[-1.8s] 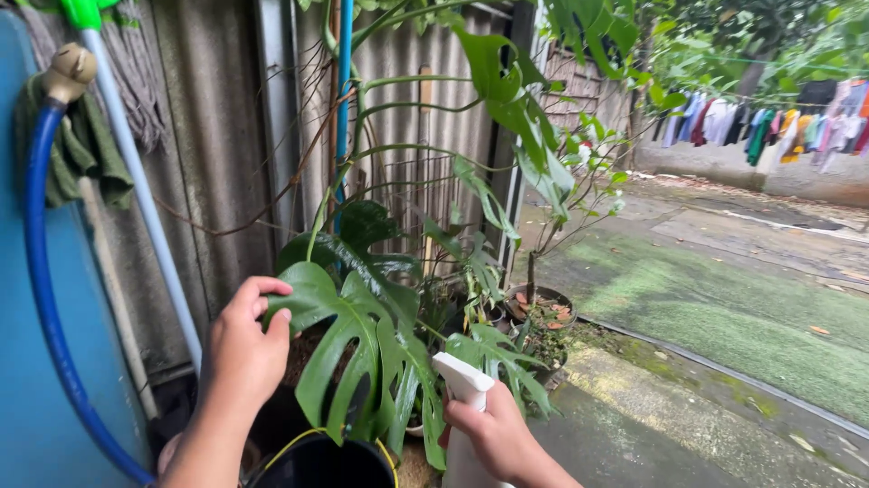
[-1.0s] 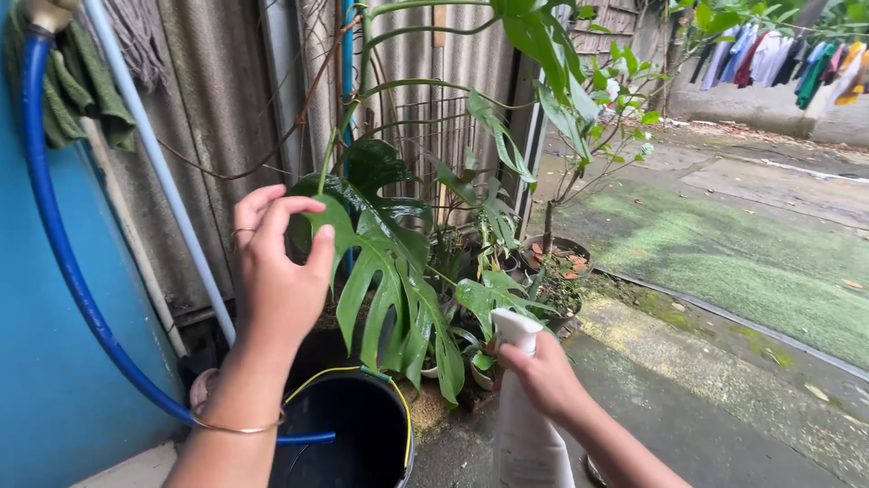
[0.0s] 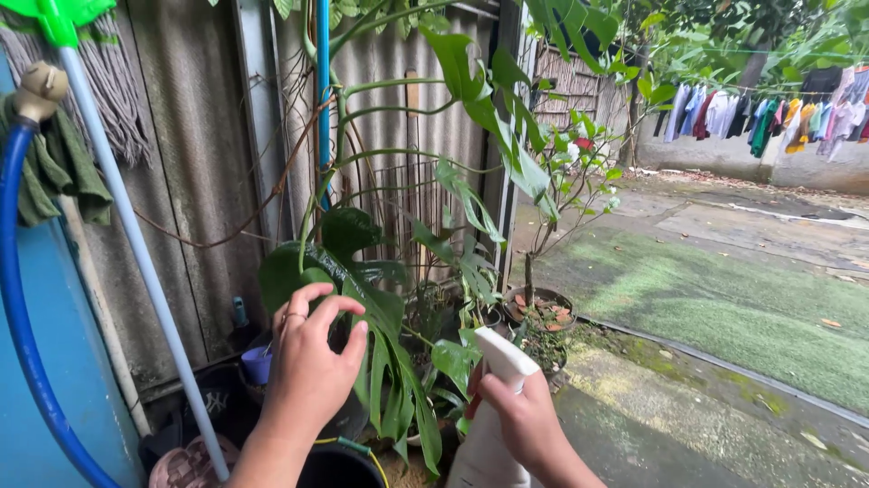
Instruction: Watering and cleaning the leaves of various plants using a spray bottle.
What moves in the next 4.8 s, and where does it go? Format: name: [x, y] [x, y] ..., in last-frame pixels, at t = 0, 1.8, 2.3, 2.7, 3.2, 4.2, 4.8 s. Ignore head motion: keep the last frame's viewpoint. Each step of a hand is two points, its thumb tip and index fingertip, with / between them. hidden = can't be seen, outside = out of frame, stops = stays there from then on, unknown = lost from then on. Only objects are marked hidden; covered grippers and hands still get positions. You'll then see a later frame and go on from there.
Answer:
white spray bottle: [494, 427] hidden outside outside outside [743, 76] outside
left hand: [362, 328]/[356, 311] outside outside outside outside outside outside

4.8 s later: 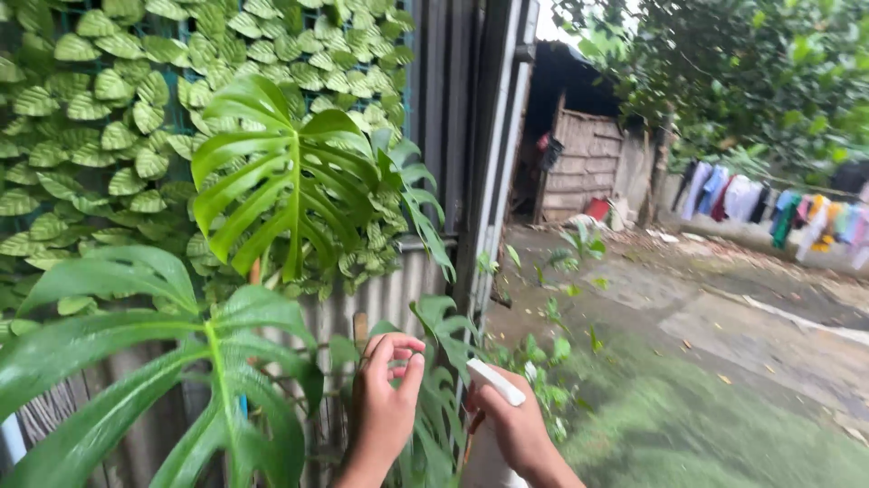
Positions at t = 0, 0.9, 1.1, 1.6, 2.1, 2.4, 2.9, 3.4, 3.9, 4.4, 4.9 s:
white spray bottle: [492, 434] [298, 265] [270, 255] [280, 254] [301, 256] [338, 258] [396, 272] [427, 282] [330, 346] [410, 383] [544, 382]
left hand: [420, 361]/[420, 354] [295, 167]/[280, 198] [266, 160]/[259, 193] [296, 164]/[288, 193] [320, 176]/[317, 171] [349, 169]/[347, 193] [392, 185]/[390, 216] [405, 201]/[402, 219] [290, 258]/[295, 279] [414, 300]/[400, 310] [571, 371]/[521, 350]
right hand: [479, 395]/[471, 400] [469, 287]/[457, 282] [483, 317]/[475, 313] [449, 319]/[445, 311] [344, 306]/[381, 264] [326, 309]/[334, 277] [396, 320]/[395, 297] [441, 325]/[428, 305] [350, 390]/[332, 368] [410, 445]/[385, 400] [517, 411]/[515, 370]

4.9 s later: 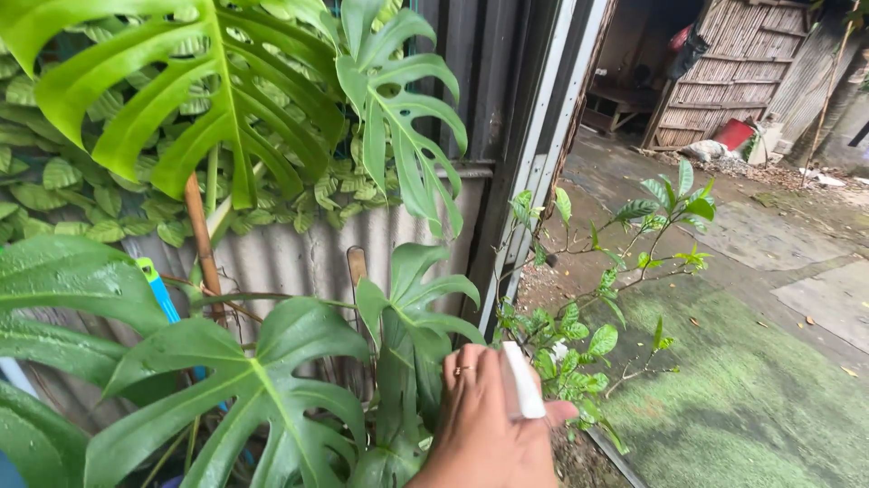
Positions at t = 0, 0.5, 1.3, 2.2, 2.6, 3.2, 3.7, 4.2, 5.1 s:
white spray bottle: [523, 407] [536, 463] outside outside outside [662, 456] [682, 412] [668, 346] [760, 331]
left hand: [559, 411]/[496, 358] [356, 355]/[347, 346] [323, 332]/[321, 326] [394, 363]/[389, 351] [489, 421]/[468, 402] [606, 370]/[590, 361] [644, 306]/[633, 304] [617, 250]/[609, 253] [630, 199]/[621, 197]
right hand: [478, 430]/[500, 371] [520, 411]/[518, 405] [467, 437]/[463, 442] [541, 467]/[539, 463] [599, 441]/[600, 438] [659, 402]/[654, 396] [674, 365]/[669, 361] [654, 320]/[650, 317] [744, 298]/[741, 299]

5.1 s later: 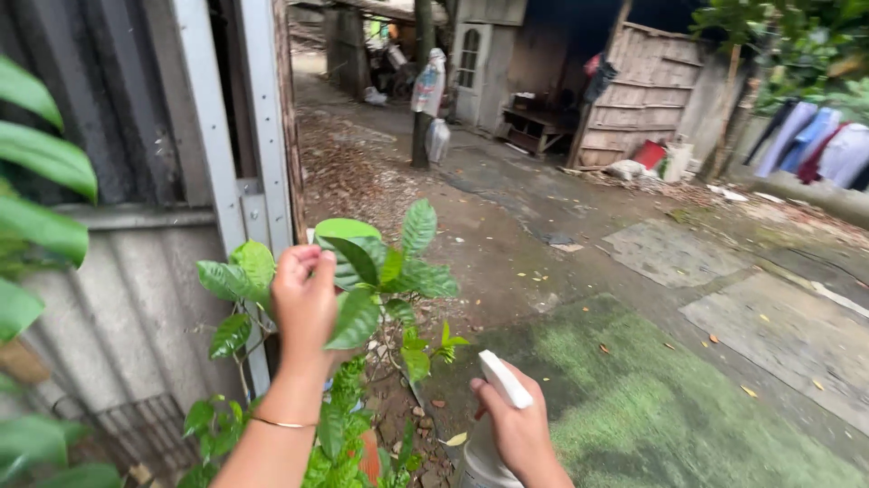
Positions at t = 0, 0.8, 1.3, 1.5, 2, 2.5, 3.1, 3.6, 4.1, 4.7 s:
white spray bottle: [494, 428] [477, 423] [483, 476] outside outside outside outside outside outside outside
left hand: [328, 253]/[321, 250] [256, 288]/[248, 285] [309, 356]/[309, 350] [307, 406]/[309, 401] [301, 482]/[301, 476] outside outside outside outside outside
right hand: [478, 380]/[480, 380] [453, 377]/[455, 377] [448, 434]/[446, 421] [456, 462]/[455, 450] outside outside outside outside outside outside

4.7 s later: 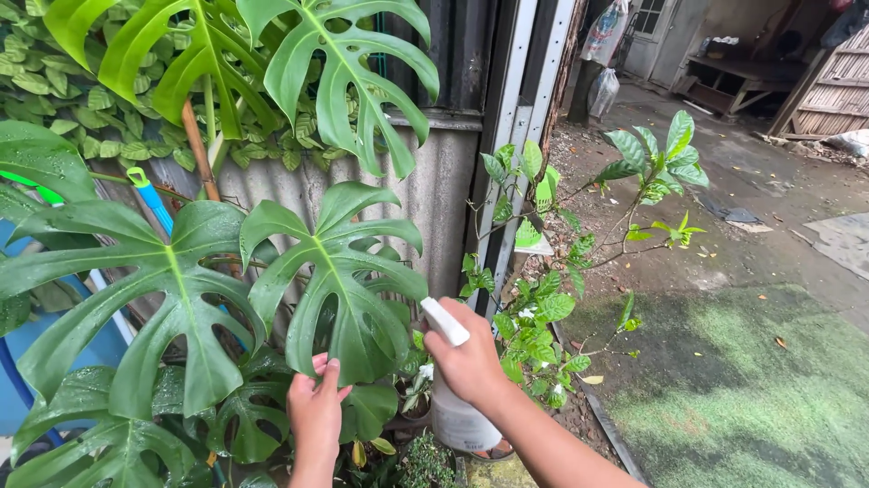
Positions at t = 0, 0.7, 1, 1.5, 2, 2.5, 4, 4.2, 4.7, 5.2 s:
white spray bottle: [456, 382] [394, 385] [339, 428] [291, 462] outside outside [281, 420] [307, 384] [414, 324] [466, 318]
left hand: [331, 361]/[328, 355] [429, 386]/[384, 330] [358, 394]/[322, 363] [313, 418]/[301, 429] [354, 475]/outside outside [319, 391]/[325, 388] [351, 330]/[364, 325] [466, 237]/[465, 245] [515, 236]/[512, 245]
right hand: [429, 337]/[430, 329] [359, 369]/[379, 326] [393, 388]/[404, 332] [497, 408]/[492, 408] outside outside [371, 467]/[372, 475] [413, 451]/[416, 458] [540, 403]/[536, 405] [571, 387]/[568, 388]

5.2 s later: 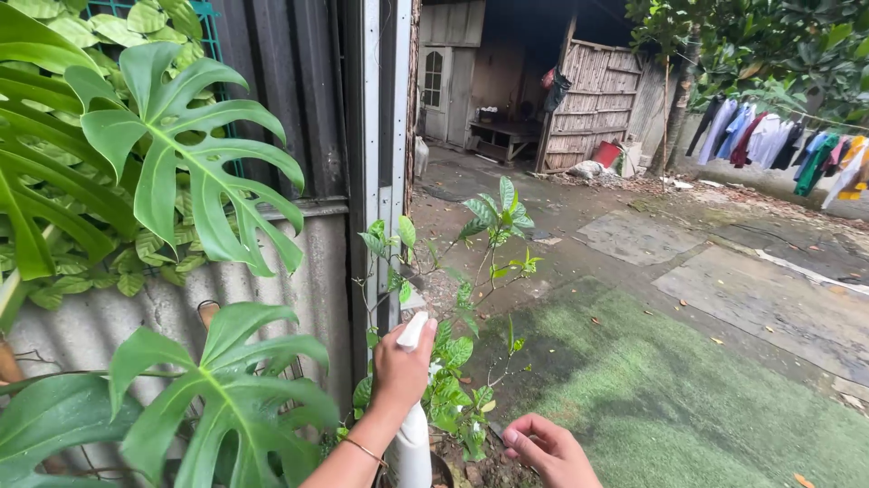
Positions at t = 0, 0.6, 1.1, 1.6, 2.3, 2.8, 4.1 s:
white spray bottle: [411, 413] [146, 345] outside [6, 369] [368, 386] [396, 438] outside
left hand: [432, 321]/[427, 328] [158, 200]/[163, 235] outside [77, 211]/[90, 235] [441, 281]/[417, 319] [454, 342]/[441, 353] [421, 466]/[414, 478]
right hand: [511, 434]/[507, 435] [447, 413]/[449, 414] unknown

